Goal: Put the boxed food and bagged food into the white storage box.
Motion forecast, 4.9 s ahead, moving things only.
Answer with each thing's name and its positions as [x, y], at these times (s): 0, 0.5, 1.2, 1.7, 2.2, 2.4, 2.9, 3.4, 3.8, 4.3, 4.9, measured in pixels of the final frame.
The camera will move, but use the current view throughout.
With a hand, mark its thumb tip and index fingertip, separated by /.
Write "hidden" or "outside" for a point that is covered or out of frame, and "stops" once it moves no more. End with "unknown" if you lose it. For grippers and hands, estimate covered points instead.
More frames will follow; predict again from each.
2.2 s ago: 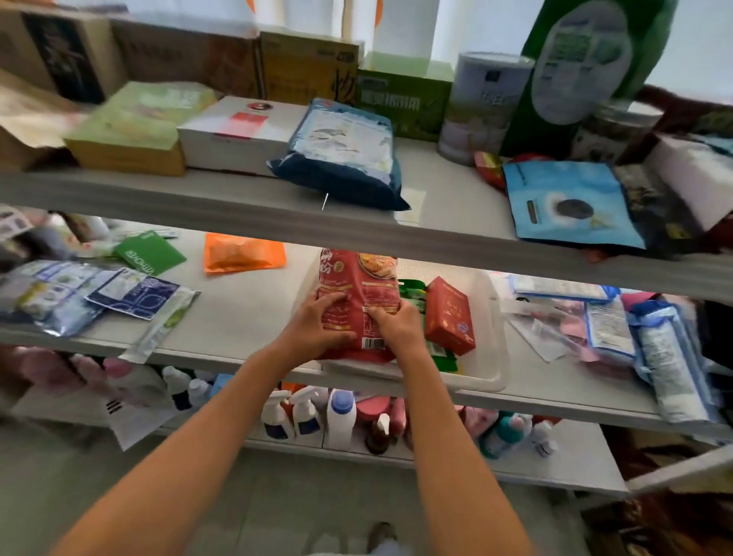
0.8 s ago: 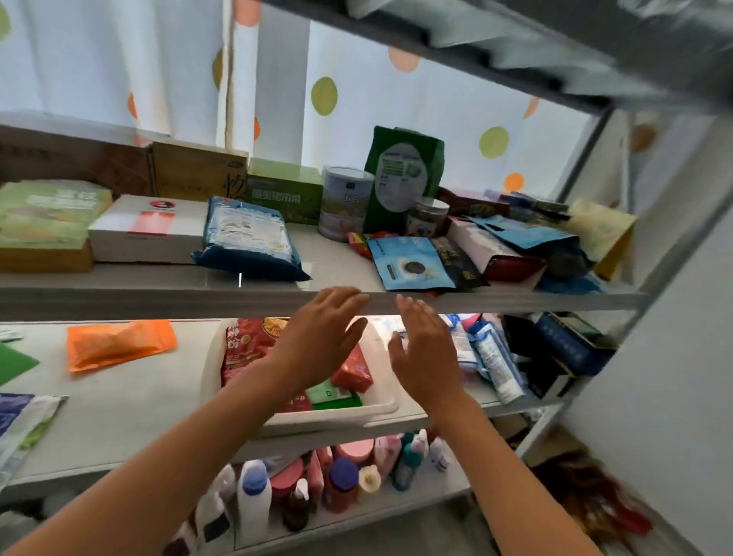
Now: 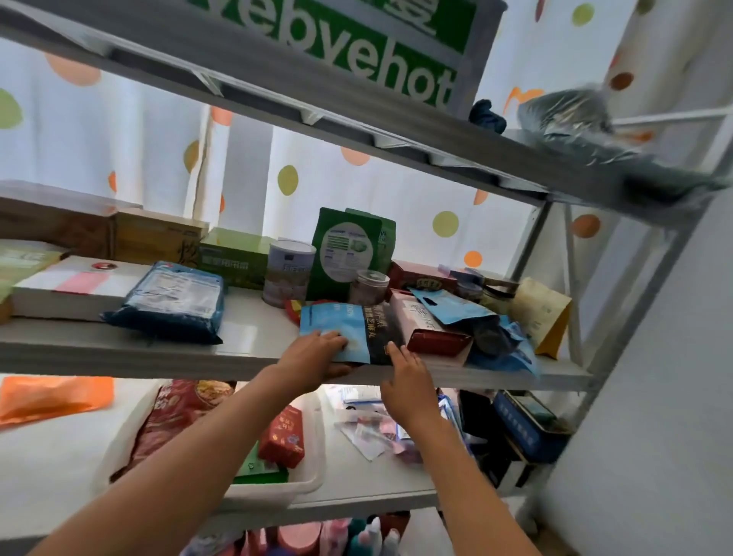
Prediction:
blue and black pouch: [349, 331] [338, 349] [281, 397] [279, 468] [282, 510] [285, 522] [289, 491] [282, 510] [285, 542] [294, 525] [290, 534]
left hand: [351, 366]/[348, 340] [321, 378]/[326, 356] [270, 417]/[287, 396] [265, 497]/[271, 471] [267, 513]/[277, 513] [276, 525]/[285, 522] [280, 533]/[274, 544] [263, 533]/[261, 545] [262, 530]/[256, 540] outside/[295, 509] [248, 512]/[272, 495]
right hand: [389, 379]/[391, 340] [382, 357]/[376, 358] [304, 441]/[294, 401] [269, 508]/[260, 486] [277, 521]/[280, 504] [276, 522]/[276, 515] [295, 525]/[286, 545] [302, 529]/outside [318, 528]/outside [308, 525]/[300, 554] [315, 523]/outside

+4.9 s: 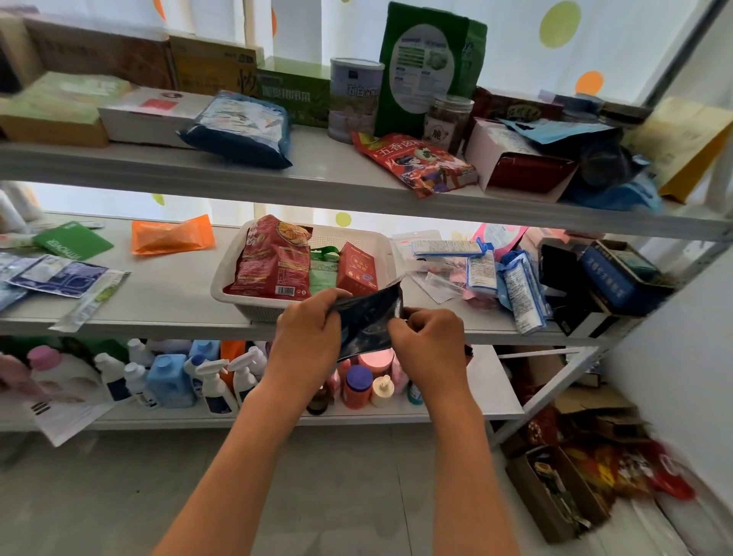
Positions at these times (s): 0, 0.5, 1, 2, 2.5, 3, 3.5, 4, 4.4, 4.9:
blue and black pouch: [368, 323] [361, 315] [356, 348] [359, 376] [364, 378] [383, 381] [338, 359] [313, 318] [309, 284] [336, 275]
left hand: [330, 301]/[350, 293] [328, 305]/[353, 291] [324, 320]/[357, 316] [352, 314]/[356, 311] [359, 316]/[360, 315] [343, 319]/[313, 342] [308, 320]/[301, 318] [293, 335]/[289, 323] [287, 296]/[270, 278] [327, 284]/[318, 260]
right hand: [390, 317]/[391, 345] [382, 316]/[376, 337] [405, 303]/[398, 293] [375, 306]/[366, 303] [377, 307]/[374, 310] [427, 296]/[427, 295] [387, 292]/[380, 294] [367, 285]/[364, 279] [333, 303]/[361, 284] [343, 289]/[356, 280]

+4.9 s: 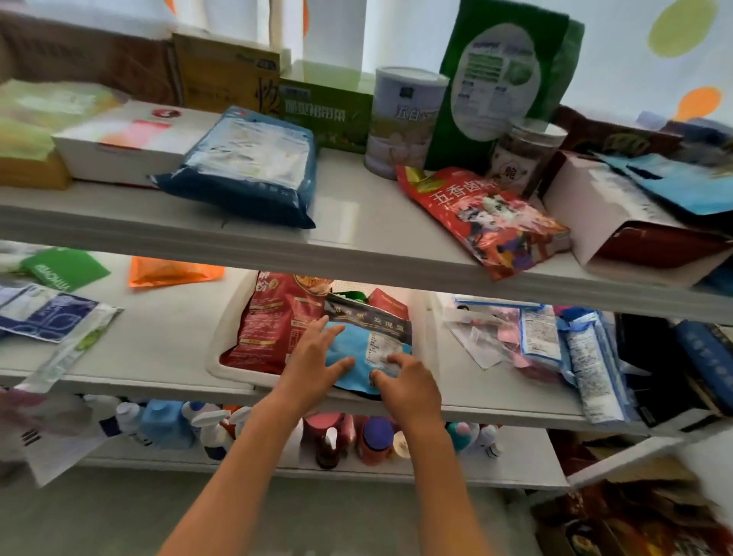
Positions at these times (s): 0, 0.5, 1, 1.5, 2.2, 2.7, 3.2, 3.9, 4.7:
blue and black pouch: [364, 346] [360, 329] [363, 326] [363, 335] stops
bright red spice bag: [486, 218] [486, 218] [486, 218] [486, 218] [469, 198] [463, 199] [467, 190] [445, 387] outside
left hand: [352, 359]/[343, 322] [361, 348]/[346, 317] [365, 358]/[357, 321] [386, 290]/[393, 220] [423, 213]/[414, 154] [408, 216]/[398, 216] [424, 234]/[402, 197] [395, 415]/[393, 383] outside
right hand: [372, 367]/[388, 349] [369, 351]/[378, 328] [379, 352]/[392, 322] [401, 319]/[409, 287] [439, 206]/[519, 164] [435, 216]/[494, 195] [461, 213]/[491, 217] [449, 435]/[410, 369] outside

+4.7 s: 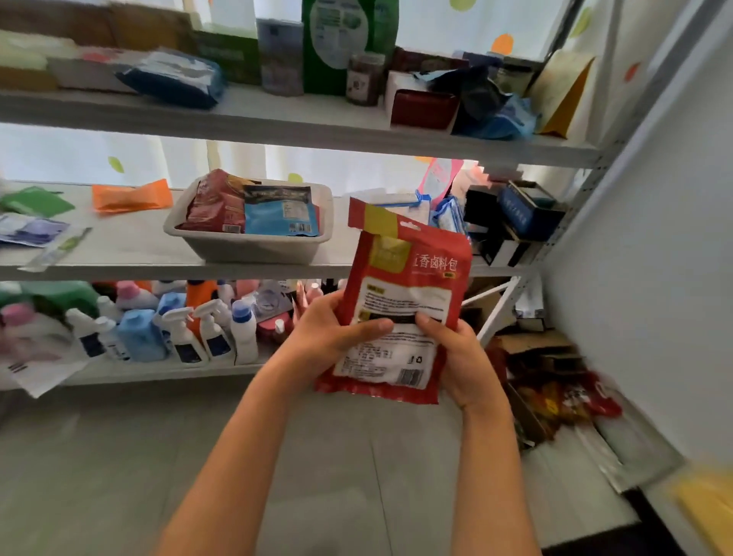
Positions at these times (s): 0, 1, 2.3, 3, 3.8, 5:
bright red spice bag: [397, 305] [481, 345] [514, 379] [494, 373] [380, 334] [269, 197]
left hand: [391, 324]/[384, 303] [495, 393]/[478, 341] [504, 374]/[502, 365] [469, 386]/[477, 370] [360, 344]/[357, 329] [268, 217]/[250, 192]
right hand: [418, 318]/[406, 304] [495, 362]/[487, 344] [565, 371]/[558, 364] [520, 386]/[532, 369] [412, 342]/[418, 330] [279, 209]/[301, 203]

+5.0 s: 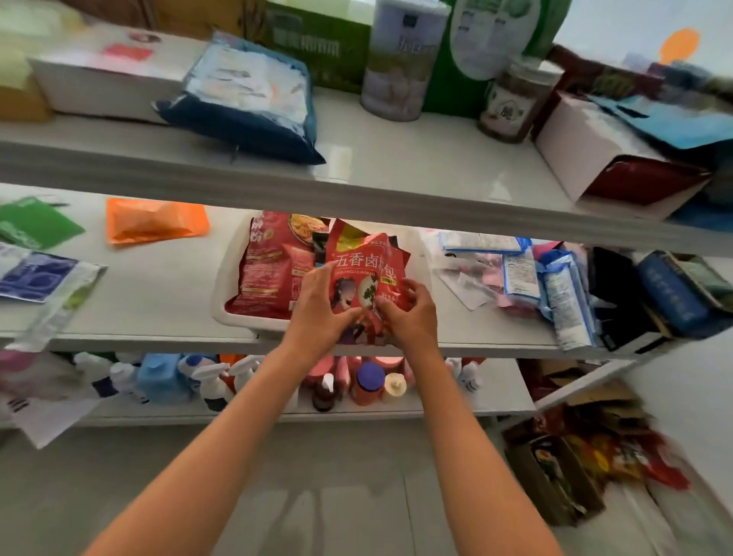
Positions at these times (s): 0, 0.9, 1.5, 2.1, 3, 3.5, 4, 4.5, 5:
bright red spice bag: [366, 281] [367, 263] [397, 281] stops
pink and dark red food box: [613, 158] [613, 158] [613, 158] [612, 153] [594, 170] [528, 176] [478, 248] [368, 437] [392, 494]
left hand: [364, 311]/[336, 265] [388, 303]/[386, 264] [658, 218]/[658, 162] [627, 184]/[630, 130] [603, 187]/[615, 143] [536, 219]/[538, 165] [469, 338]/[453, 328] outside outside
right hand: [376, 294]/[401, 279] [393, 295]/[405, 265] [643, 254]/[662, 209] [685, 212]/[705, 160] [681, 220]/[677, 185] [653, 199]/[611, 203] [589, 323]/[556, 304] outside/[453, 517] outside

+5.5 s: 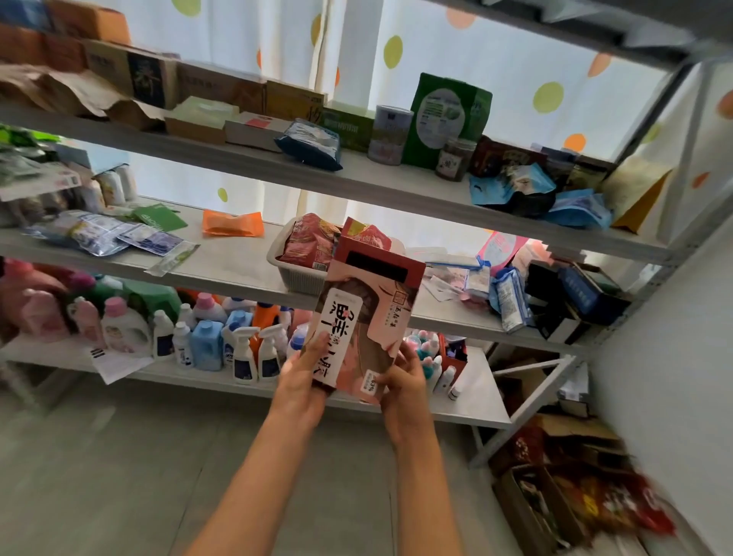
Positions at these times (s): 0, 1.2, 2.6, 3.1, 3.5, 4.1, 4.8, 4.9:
pink and dark red food box: [364, 319] [378, 345] [332, 328] [296, 306] [290, 274] [299, 230] [310, 224] [310, 223]
left hand: [330, 339]/[327, 336] [345, 333]/[308, 318] [268, 299]/[284, 295] [243, 292]/[259, 285] [249, 275]/[248, 278] [304, 249]/[244, 243] [297, 245]/[277, 229] [299, 247]/[284, 223]
right hand: [371, 381]/[384, 338] [439, 337]/[426, 327] [386, 314]/[373, 315] [335, 296]/[348, 301] [348, 270]/[338, 277] [302, 242]/[322, 244] [319, 234]/[330, 229] [321, 239]/[332, 234]

